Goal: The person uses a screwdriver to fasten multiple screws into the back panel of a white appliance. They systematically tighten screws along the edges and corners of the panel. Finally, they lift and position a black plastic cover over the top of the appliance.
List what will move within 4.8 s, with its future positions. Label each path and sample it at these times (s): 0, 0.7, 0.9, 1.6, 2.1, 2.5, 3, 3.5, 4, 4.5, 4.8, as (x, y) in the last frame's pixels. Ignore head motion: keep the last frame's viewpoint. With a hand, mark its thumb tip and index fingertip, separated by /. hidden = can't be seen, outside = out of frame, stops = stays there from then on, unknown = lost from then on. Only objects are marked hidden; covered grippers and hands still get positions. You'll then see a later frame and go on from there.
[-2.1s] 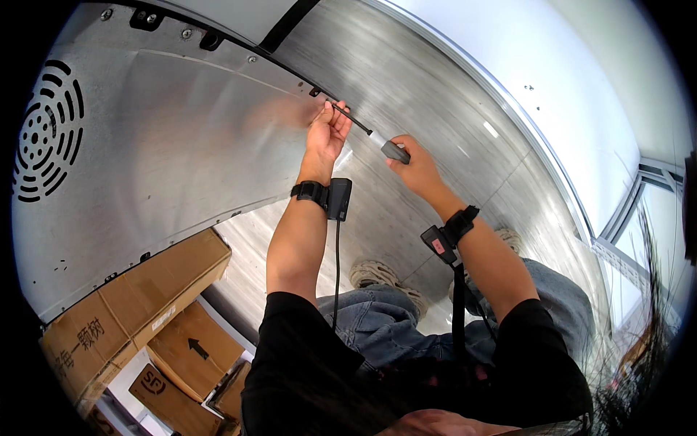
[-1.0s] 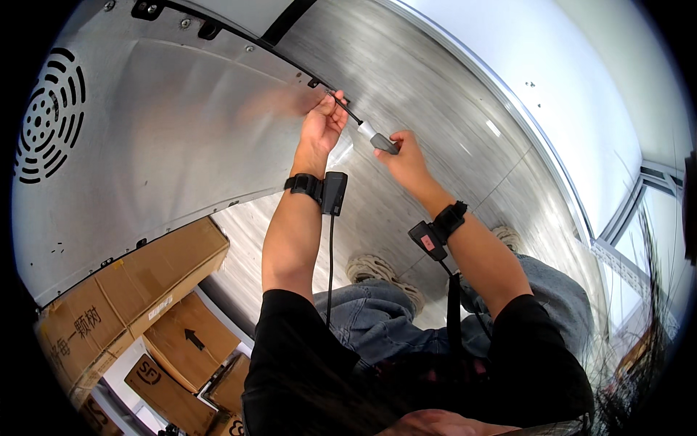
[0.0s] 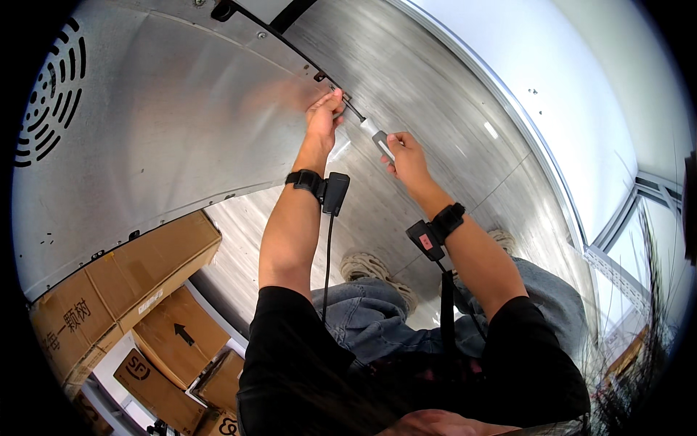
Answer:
right hand: (388, 133)/(388, 142) (386, 130)/(388, 142) (385, 132)/(388, 142) (385, 137)/(389, 142) (385, 139)/(391, 144) (380, 146)/(394, 142) (381, 145)/(393, 138) (375, 143)/(389, 141) (368, 143)/(382, 147) (378, 138)/(385, 144) (374, 144)/(380, 150)

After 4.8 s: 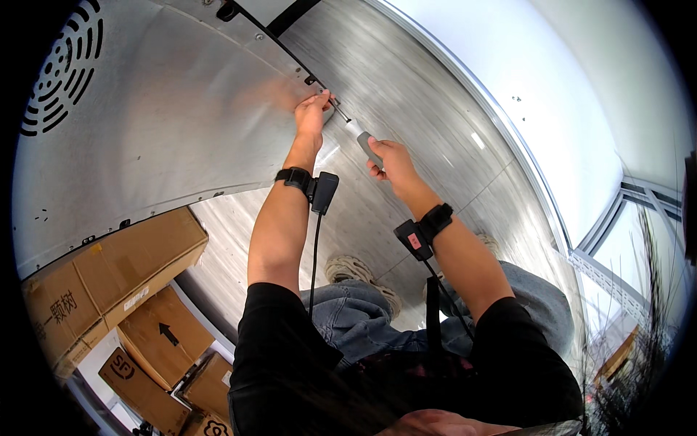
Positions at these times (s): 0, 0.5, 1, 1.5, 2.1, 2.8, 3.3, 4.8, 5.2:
gray and white screwdriver: (355, 129) (353, 127) (359, 134) (450, 109) (549, 154) (476, 132) (477, 128) (442, 115) (440, 115)
small metal screw: hidden hidden hidden hidden (520, 89) (447, 81) (447, 77) (415, 80) (415, 81)
left hand: (328, 92)/(333, 98) (328, 92)/(332, 99) (330, 90)/(336, 97) (407, 79)/(408, 82) (529, 109)/(523, 103) (444, 71)/(449, 76) (444, 68)/(448, 74) (412, 76)/(415, 76) (411, 77)/(416, 78)
right hand: (365, 142)/(370, 149) (368, 139)/(368, 154) (372, 146)/(374, 157) (460, 127)/(455, 130) (548, 167)/(541, 166) (483, 151)/(482, 148) (484, 149)/(486, 144) (448, 132)/(450, 126) (445, 132)/(449, 126)

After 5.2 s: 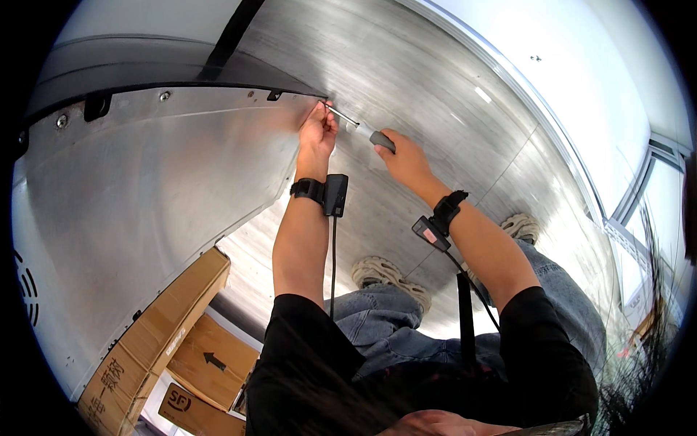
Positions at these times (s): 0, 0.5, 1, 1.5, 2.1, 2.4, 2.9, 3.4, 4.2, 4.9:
gray and white screwdriver: (364, 131) (361, 131) (361, 129) (360, 130) (361, 130) (359, 133) (358, 135) (364, 135) (572, 127) (585, 149)
small metal screw: hidden hidden hidden hidden hidden hidden hidden hidden (551, 53) (567, 85)
left hand: (318, 104)/(323, 102) (319, 106)/(324, 103) (319, 106)/(323, 101) (318, 106)/(322, 102) (319, 105)/(323, 102) (318, 107)/(323, 103) (318, 107)/(322, 104) (319, 107)/(323, 105) (547, 59)/(542, 48) (563, 80)/(561, 84)
right hand: (377, 147)/(382, 134) (378, 148)/(390, 134) (381, 141)/(390, 142) (377, 145)/(391, 141) (383, 145)/(392, 145) (380, 145)/(390, 150) (378, 149)/(388, 152) (385, 150)/(390, 164) (570, 161)/(574, 151) (583, 183)/(588, 165)

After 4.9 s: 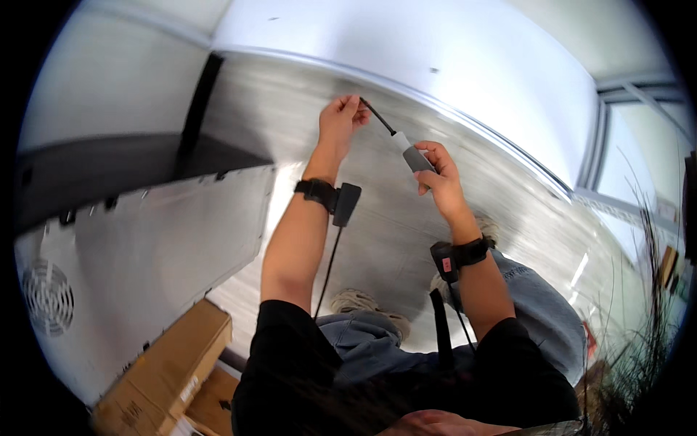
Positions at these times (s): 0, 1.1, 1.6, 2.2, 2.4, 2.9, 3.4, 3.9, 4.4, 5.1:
gray and white screwdriver: (401, 142) (287, 276) (258, 285) (245, 272) (242, 270) stops
small metal screw: (359, 98) (256, 236) (236, 257) (226, 234) (223, 234) stops
left hand: (356, 96)/(360, 99) (252, 231)/(261, 230) (234, 253)/(240, 252) (224, 234)/(228, 230) (221, 233)/(225, 229) (219, 236)/(224, 236) stops
right hand: (419, 172)/(419, 150) (310, 295)/(304, 278) (273, 299)/(269, 284) (254, 291)/(255, 275) (251, 288)/(252, 274) (248, 291)/(249, 277) (245, 292)/(247, 278) (243, 289)/(247, 275) (243, 279)/(248, 279) (242, 276)/(246, 278)

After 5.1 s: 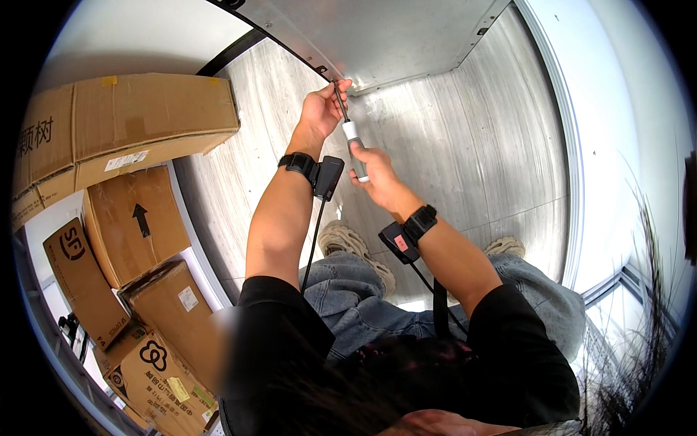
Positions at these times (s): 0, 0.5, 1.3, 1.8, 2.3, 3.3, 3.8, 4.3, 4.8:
gray and white screwdriver: (350, 130) (347, 129) (346, 128) (351, 131) (387, 122) (344, 17) (388, 9) (198, 158) (184, 204)
small metal screw: hidden hidden hidden hidden hidden (344, 17) (381, 9) (189, 148) (183, 199)
left hand: (330, 84)/(342, 79) (330, 82)/(343, 81) (327, 82)/(340, 82) (327, 85)/(341, 83) (356, 91)/(365, 87) (344, 20)/(342, 18) (376, 9)/(378, 11) (187, 150)/(189, 149) (182, 199)/(183, 198)
right hand: (361, 138)/(350, 154) (354, 142)/(347, 156) (356, 138)/(348, 152) (354, 148)/(355, 154) (391, 141)/(390, 149) (340, 24)/(341, 29) (380, 19)/(383, 24) (199, 164)/(203, 160) (186, 207)/(187, 203)

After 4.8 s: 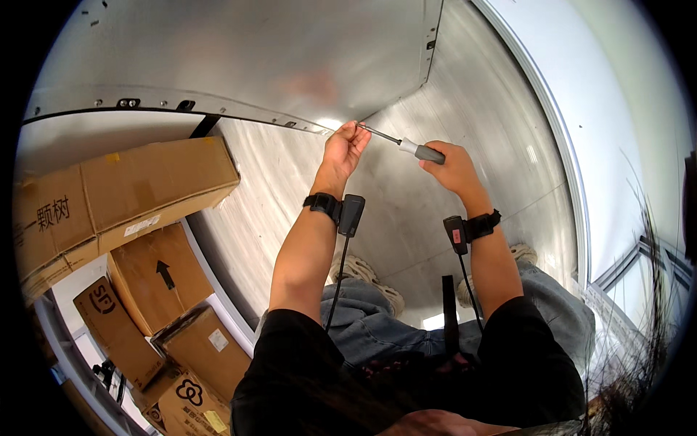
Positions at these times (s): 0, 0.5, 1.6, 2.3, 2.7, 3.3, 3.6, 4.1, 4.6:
gray and white screwdriver: (408, 147) (323, 165) (318, 144) (328, 144) (326, 144) (326, 142) (327, 141) (324, 143) (315, 148)
small metal screw: (357, 124) (303, 151) (305, 119) (314, 118) (314, 118) (314, 118) (315, 117) (313, 118) (305, 123)
left hand: (350, 122)/(356, 122) (301, 148)/(306, 150) (303, 120)/(306, 119) (313, 120)/(316, 118) (314, 121)/(316, 118) (315, 119)/(316, 116) (315, 118)/(317, 116) (313, 119)/(315, 117) (304, 124)/(306, 122)
right hand: (426, 161)/(428, 151) (334, 175)/(337, 165) (320, 154)/(326, 154) (330, 153)/(336, 157) (332, 151)/(332, 158) (334, 147)/(331, 158) (335, 145)/(332, 156) (327, 149)/(331, 159) (317, 154)/(324, 162)

